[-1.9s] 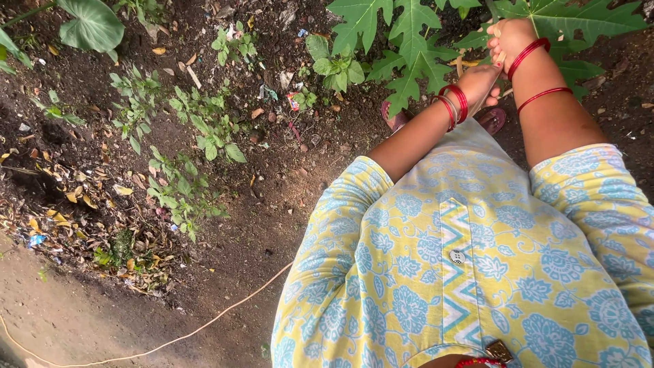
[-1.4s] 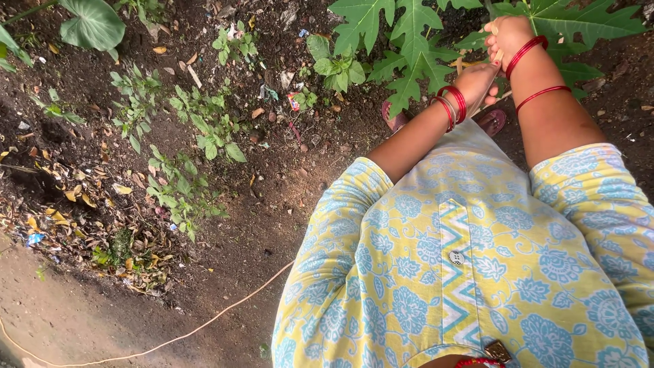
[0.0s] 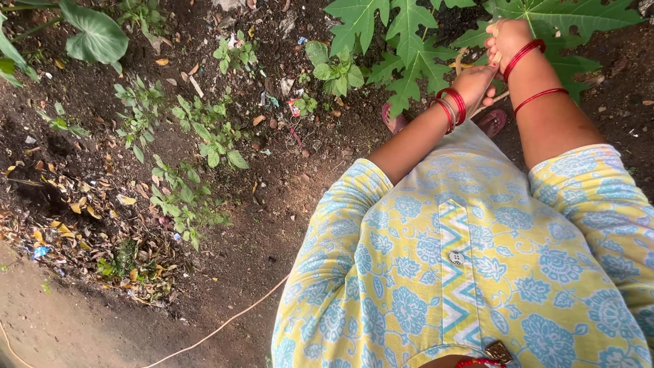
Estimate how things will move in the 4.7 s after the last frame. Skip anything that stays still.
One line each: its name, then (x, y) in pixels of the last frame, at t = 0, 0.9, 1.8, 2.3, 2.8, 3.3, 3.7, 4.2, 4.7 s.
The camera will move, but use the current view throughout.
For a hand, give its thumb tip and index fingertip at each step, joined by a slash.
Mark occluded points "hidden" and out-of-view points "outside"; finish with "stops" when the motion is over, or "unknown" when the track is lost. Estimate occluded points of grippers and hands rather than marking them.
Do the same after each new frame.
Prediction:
thin beige garden hose: (495, 74) (496, 78) (492, 70) (490, 64) (491, 59) (495, 64) (499, 68) stops
right hand: (498, 25)/(487, 31) (499, 33)/(488, 38) (490, 27)/(478, 37) (482, 25)/(476, 31) (487, 17)/(478, 25) (493, 24)/(482, 31) (496, 28)/(486, 35) (495, 32)/(488, 38) (504, 24)/(490, 32)

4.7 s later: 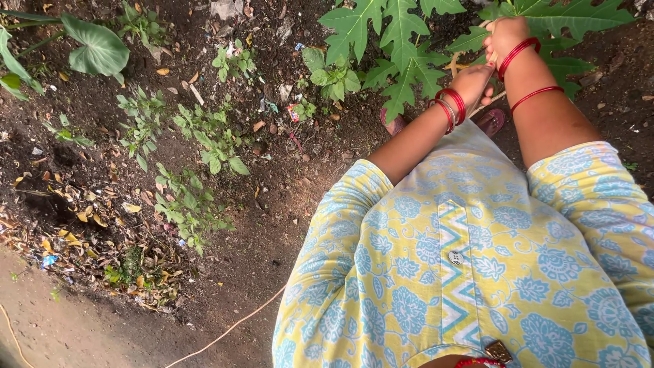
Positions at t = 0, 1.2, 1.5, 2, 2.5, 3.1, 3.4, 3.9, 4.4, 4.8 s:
thin beige garden hose: (494, 65) (490, 55) (491, 54) (491, 57) (492, 59) (494, 56) (492, 54) (492, 50) stops
right hand: (500, 18)/(487, 26) (498, 4)/(484, 15) (496, 6)/(483, 17) (498, 10)/(484, 20) (494, 12)/(482, 23) (486, 19)/(473, 24) (483, 15)/(475, 22) (485, 8)/(476, 14) (479, 7)/(471, 15) (478, 8)/(469, 18)

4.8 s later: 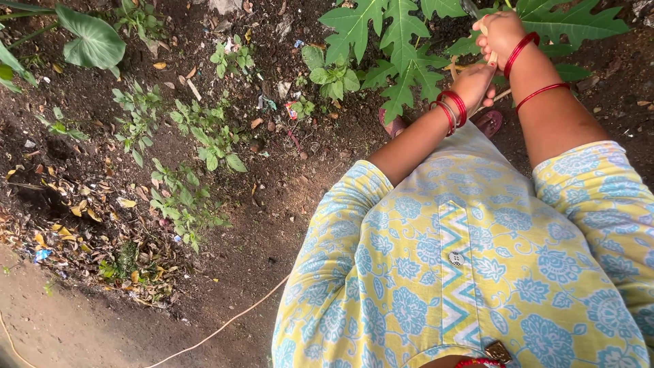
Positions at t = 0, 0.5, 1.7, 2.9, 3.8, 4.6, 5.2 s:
thin beige garden hose: (493, 60) (497, 67) (496, 80) (481, 115) (467, 115) (470, 119) (459, 121)
left hand: (493, 64)/(503, 73) (498, 67)/(505, 76) (498, 84)/(506, 92) (486, 117)/(491, 117) (478, 122)/(484, 128) (472, 122)/(479, 127) (463, 123)/(468, 130)
right hand: (485, 18)/(476, 27) (494, 25)/(483, 31) (498, 38)/(488, 42) (459, 86)/(455, 97) (470, 80)/(461, 85) (463, 85)/(454, 91) (456, 86)/(450, 90)

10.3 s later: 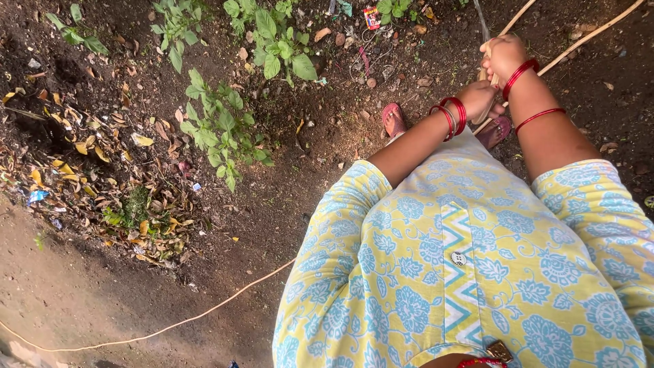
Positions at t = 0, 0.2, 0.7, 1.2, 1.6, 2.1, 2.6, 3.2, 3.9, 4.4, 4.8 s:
thin beige garden hose: (495, 82) (493, 85) (493, 83) (495, 88) (496, 92) (494, 93) (491, 93) (492, 100) (497, 57) (505, 40) (510, 16)
left hand: (497, 86)/(503, 92) (496, 90)/(503, 96) (494, 87)/(500, 94) (497, 93)/(502, 100) (501, 94)/(507, 101) (501, 97)/(508, 98) (499, 95)/(508, 97) (498, 98)/(505, 103) (502, 59)/(512, 65) (510, 41)/(522, 47) (512, 23)/(523, 24)
right hand: (492, 41)/(481, 51) (493, 46)/(481, 54) (500, 40)/(490, 46) (495, 53)/(485, 60) (485, 60)/(477, 65) (483, 58)/(473, 67) (478, 58)/(472, 65) (483, 60)/(477, 66) (488, 8)/(477, 19) outside/(482, 1) outside

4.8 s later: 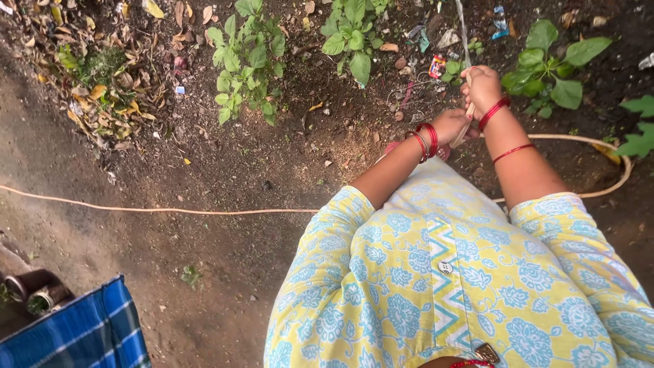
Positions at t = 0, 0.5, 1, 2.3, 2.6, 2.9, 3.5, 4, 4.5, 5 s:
thin beige garden hose: (470, 110) (474, 106) (453, 111) (440, 133) (440, 133) (443, 133) (443, 134) (443, 134) (444, 131) (442, 129)
left hand: (470, 116)/(477, 121) (476, 111)/(479, 116) (457, 114)/(460, 124) (446, 120)/(450, 134) (448, 120)/(453, 135) (451, 118)/(453, 135) (451, 119)/(454, 131) (452, 121)/(454, 135) (453, 117)/(454, 129) (451, 115)/(454, 125)
right hand: (472, 69)/(463, 75) (476, 66)/(466, 71) (462, 69)/(452, 73) (447, 84)/(436, 87) (446, 85)/(437, 88) (451, 83)/(442, 85) (458, 88)/(448, 88) (459, 89)/(451, 90) (461, 82)/(451, 83) (457, 80)/(448, 81)

